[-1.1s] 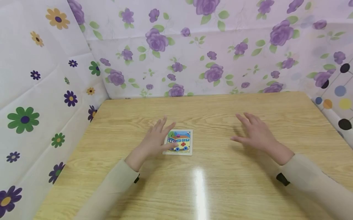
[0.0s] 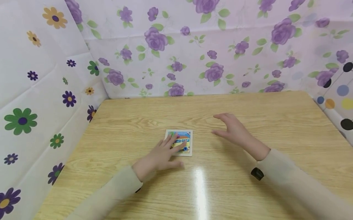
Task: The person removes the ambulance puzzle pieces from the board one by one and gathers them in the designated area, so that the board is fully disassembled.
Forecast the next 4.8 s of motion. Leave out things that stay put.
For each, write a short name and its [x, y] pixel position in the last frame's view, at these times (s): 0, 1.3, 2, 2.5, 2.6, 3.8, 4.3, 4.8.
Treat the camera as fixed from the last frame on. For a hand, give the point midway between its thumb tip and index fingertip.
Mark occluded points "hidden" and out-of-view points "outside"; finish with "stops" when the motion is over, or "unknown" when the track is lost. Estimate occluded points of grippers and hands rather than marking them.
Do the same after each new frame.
right hand: [210, 123] [188, 127] [185, 133] stops

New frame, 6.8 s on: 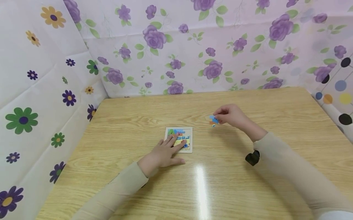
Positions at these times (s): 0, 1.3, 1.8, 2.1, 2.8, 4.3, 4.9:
blue and orange corner puzzle piece: [213, 120] [236, 127] [238, 128] stops
right hand: [212, 116] [233, 122] [235, 124] [236, 123] [226, 120] [191, 126] [183, 130]

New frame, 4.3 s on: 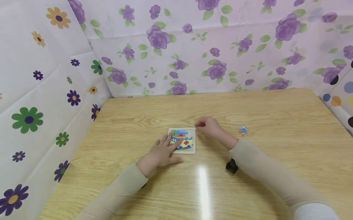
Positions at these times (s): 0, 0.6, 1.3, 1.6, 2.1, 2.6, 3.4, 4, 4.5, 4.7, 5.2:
blue and red edge puzzle piece: [183, 133] [183, 133] [183, 133] [182, 132] [181, 132] [182, 131] [189, 129] [198, 127] [209, 126] [212, 126] [221, 126]
right hand: [194, 127] [186, 131] [185, 131] [185, 130] [183, 128] [184, 128] [191, 126] [200, 124] [211, 123] [214, 123] [223, 124]

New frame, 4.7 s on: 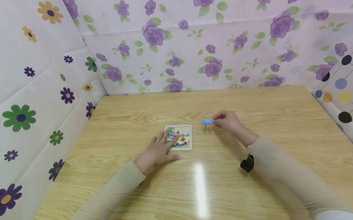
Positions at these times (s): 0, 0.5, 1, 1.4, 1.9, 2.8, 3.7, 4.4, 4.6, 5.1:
blue and red edge puzzle piece: [208, 122] [217, 123] [220, 125] stops
right hand: [210, 120] [219, 121] [222, 122] [223, 122] [224, 122] [216, 124] [216, 119] [206, 115] [201, 116] [191, 118]

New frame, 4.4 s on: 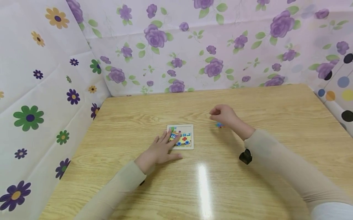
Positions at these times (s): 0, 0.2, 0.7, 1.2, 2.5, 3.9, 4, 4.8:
left hand: [179, 143] [178, 144] [180, 151] unknown
right hand: [207, 115] [203, 116] [193, 118] [186, 119] [176, 120] [176, 121] [176, 121] [171, 127]

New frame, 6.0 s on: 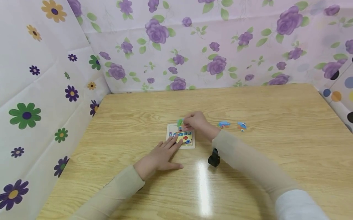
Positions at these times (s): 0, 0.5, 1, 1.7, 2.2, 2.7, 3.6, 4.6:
green tree corner puzzle piece: [180, 123] [189, 122] [199, 121] [209, 124] stops
right hand: [181, 120] [190, 119] [200, 118] [209, 121] [209, 122] [211, 122] [219, 119] [214, 116]

